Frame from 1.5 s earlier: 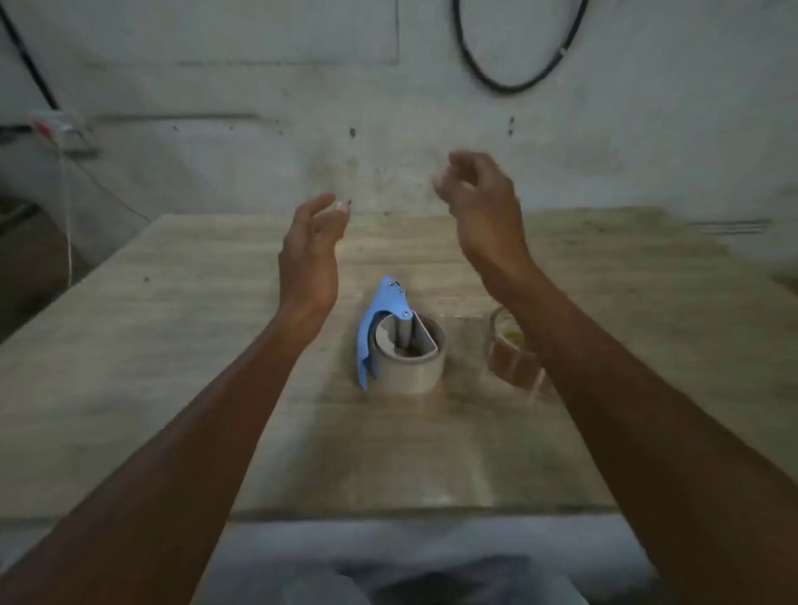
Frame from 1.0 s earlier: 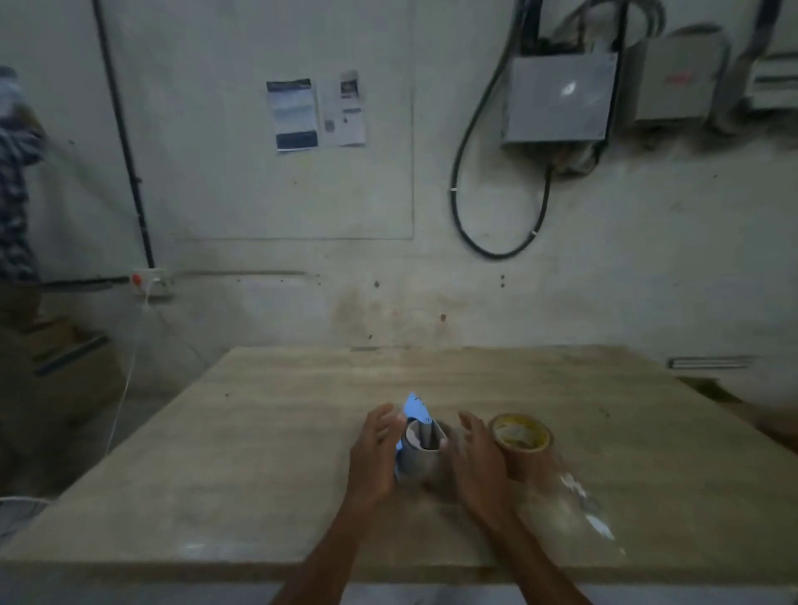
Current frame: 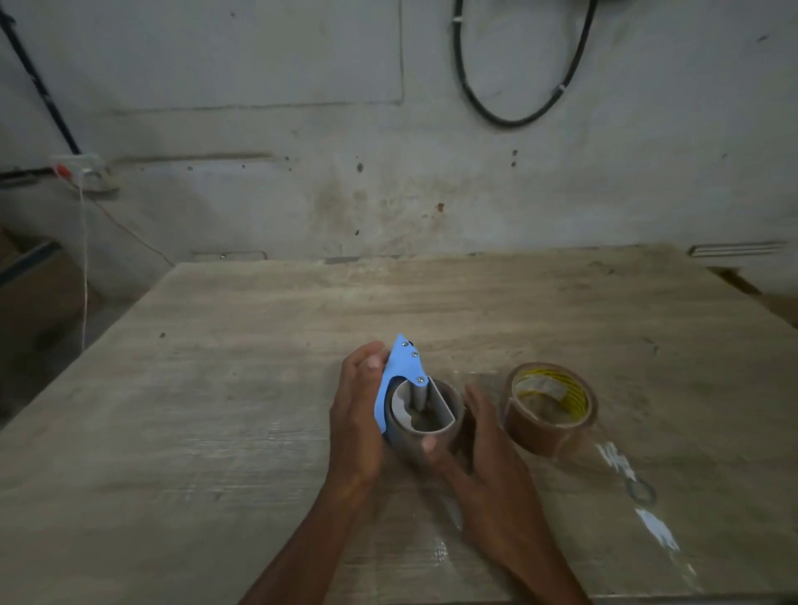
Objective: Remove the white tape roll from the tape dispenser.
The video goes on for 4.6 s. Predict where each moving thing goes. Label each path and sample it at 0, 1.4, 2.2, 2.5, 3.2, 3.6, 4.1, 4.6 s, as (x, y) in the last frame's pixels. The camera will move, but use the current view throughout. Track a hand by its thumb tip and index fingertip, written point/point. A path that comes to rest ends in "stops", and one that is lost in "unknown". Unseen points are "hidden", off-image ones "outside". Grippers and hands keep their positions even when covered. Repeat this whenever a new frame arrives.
blue tape dispenser: (405, 384) (412, 403) (410, 409) (410, 418) (406, 415) (389, 393) stops
white tape roll: (424, 420) (422, 438) (410, 382) (407, 389) (404, 405) (440, 393) (480, 366) (631, 253)
left hand: (376, 355)/(384, 347) (381, 366)/(404, 386) (378, 336)/(422, 354) (373, 345)/(426, 363) (375, 349)/(422, 367) (362, 347)/(404, 358) stops
right hand: (421, 435)/(456, 384) (400, 467)/(424, 405) (412, 378)/(420, 339) (407, 394)/(412, 347) (404, 422)/(427, 337) (439, 399)/(459, 336) (520, 354)/(474, 350) (654, 243)/(656, 243)

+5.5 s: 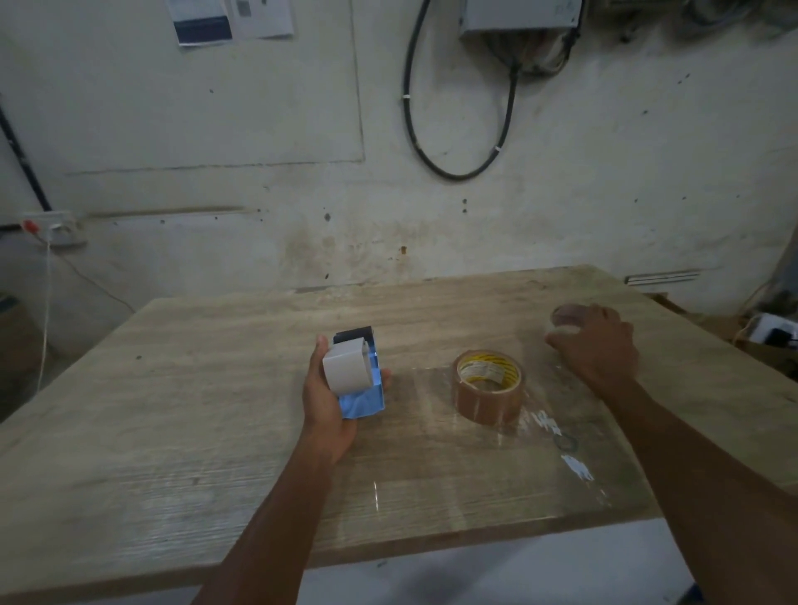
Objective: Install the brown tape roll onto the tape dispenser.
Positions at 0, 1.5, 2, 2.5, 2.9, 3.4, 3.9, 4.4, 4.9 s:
blue tape dispenser: (355, 373) (358, 374) (357, 376) (371, 375) (370, 375) (359, 374) stops
brown tape roll: (487, 387) (467, 356) (424, 342) (413, 365) (411, 367) (444, 375) stops
left hand: (329, 338)/(364, 348) (332, 340)/(368, 349) (332, 343)/(366, 352) (351, 343)/(377, 347) (346, 335)/(368, 343) (336, 342)/(366, 349) (336, 331)/(353, 342) (330, 340)/(360, 341) (325, 338)/(363, 342)
right hand: (543, 335)/(572, 318) (451, 353)/(478, 329) (433, 338)/(439, 316) (429, 344)/(417, 342) (429, 341)/(412, 353) (416, 376)/(451, 353) (358, 387)/(354, 384) (367, 361)/(371, 374) (455, 328)/(459, 316)

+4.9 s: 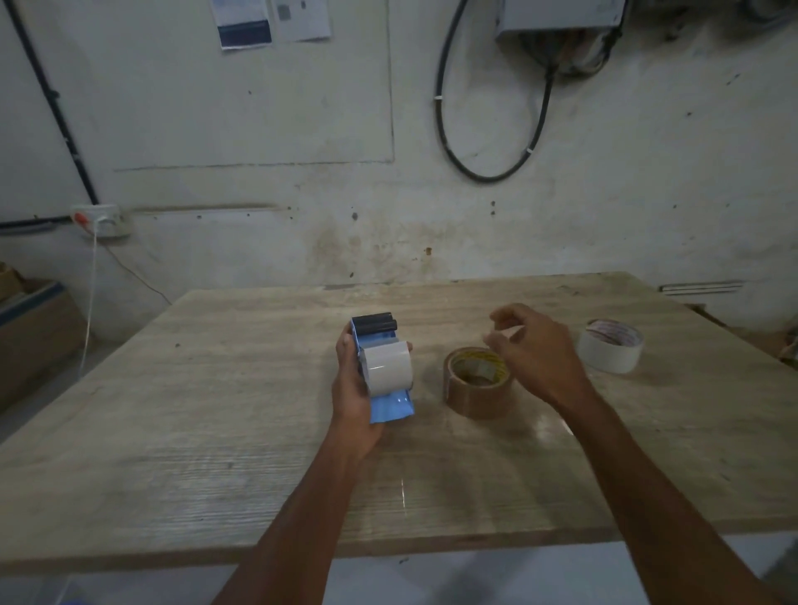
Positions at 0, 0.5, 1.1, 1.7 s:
brown tape roll: (478, 380) (479, 375) (445, 345) (438, 367)
left hand: (354, 333)/(391, 339) (352, 334)/(385, 340) (376, 332)/(401, 349) (381, 333)/(388, 332)
right hand: (485, 330)/(489, 318) (454, 382)/(476, 334) (455, 349)/(441, 337) (453, 351)/(431, 360)

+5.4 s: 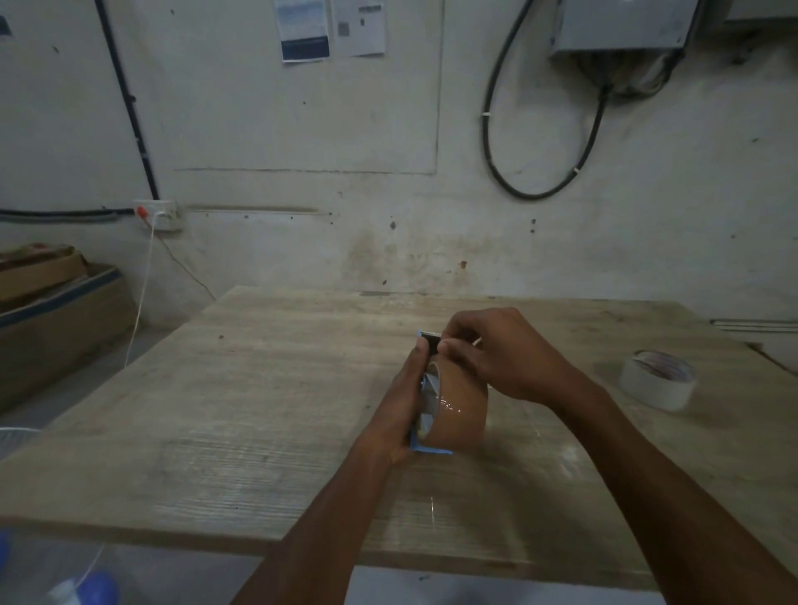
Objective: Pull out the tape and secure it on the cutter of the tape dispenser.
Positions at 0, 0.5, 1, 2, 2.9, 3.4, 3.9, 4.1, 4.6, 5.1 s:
brown tape roll: (455, 403) (456, 408) (462, 409) (474, 409) (458, 405) (464, 407) (461, 410) (458, 410) (467, 402) (466, 407)
right hand: (441, 341)/(439, 347) (450, 325)/(444, 342) (447, 354)/(444, 356) (461, 348)/(458, 346) (450, 313)/(447, 330) (453, 344)/(452, 350) (457, 343)/(458, 351) (460, 344)/(457, 348) (475, 331)/(473, 338) (476, 345)/(474, 346)

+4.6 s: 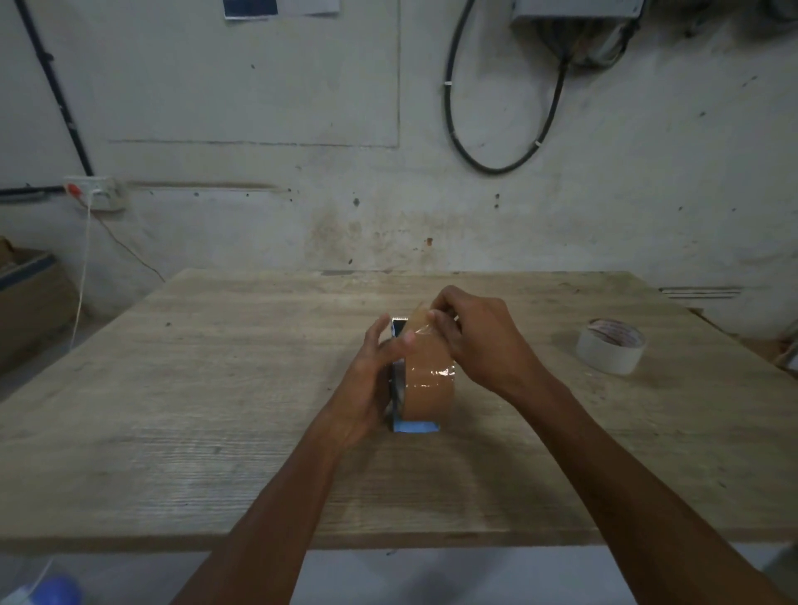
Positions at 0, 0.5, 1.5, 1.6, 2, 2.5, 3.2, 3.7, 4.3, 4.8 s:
blue tape dispenser: (399, 377) (399, 360) (395, 377) (390, 375) (392, 363) (391, 360) (395, 348) (398, 347) (402, 343) (405, 347)
left hand: (424, 337)/(413, 316) (426, 351)/(414, 304) (414, 347)/(422, 341) (415, 352)/(419, 334) (420, 364)/(406, 321) (429, 362)/(414, 317) (427, 364)/(388, 294) (426, 365)/(397, 300) (428, 364)/(416, 313) (424, 367)/(421, 323)
right hand: (434, 306)/(432, 314) (435, 321)/(433, 322) (433, 304)/(431, 311) (432, 306)/(432, 314) (434, 313)/(434, 323) (438, 305)/(424, 330) (430, 326)/(431, 332) (437, 335)/(434, 333) (443, 319)/(439, 318) (450, 315)/(441, 320)

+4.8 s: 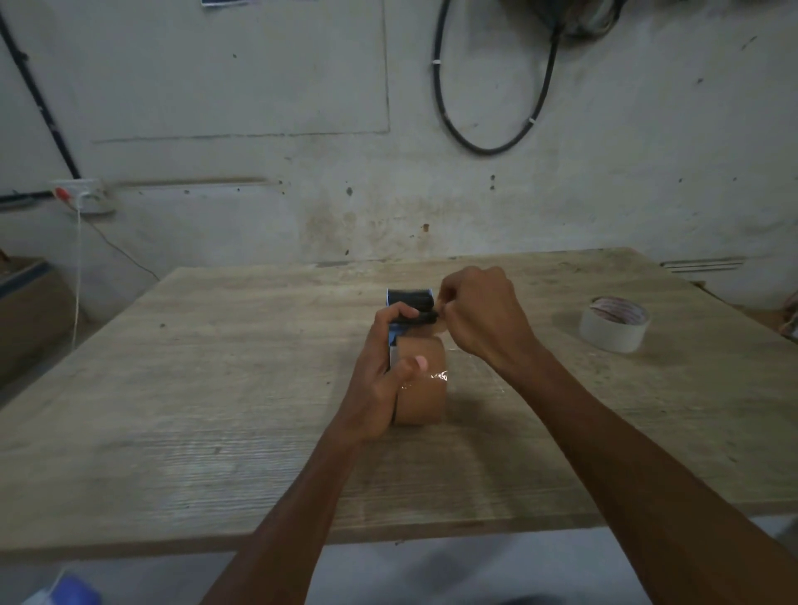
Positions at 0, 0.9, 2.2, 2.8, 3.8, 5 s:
brown tape roll: (420, 380) (430, 381) (425, 381) (425, 386) (427, 385) (433, 362)
left hand: (423, 357)/(418, 312) (435, 358)/(427, 306) (432, 336)/(409, 295) (425, 329)/(414, 304) (423, 334)/(424, 312) (382, 297)/(412, 317)
right hand: (448, 301)/(439, 307) (419, 299)/(434, 301) (427, 305)/(421, 295) (432, 304)/(428, 297) (443, 282)/(426, 283) (449, 334)/(440, 318)

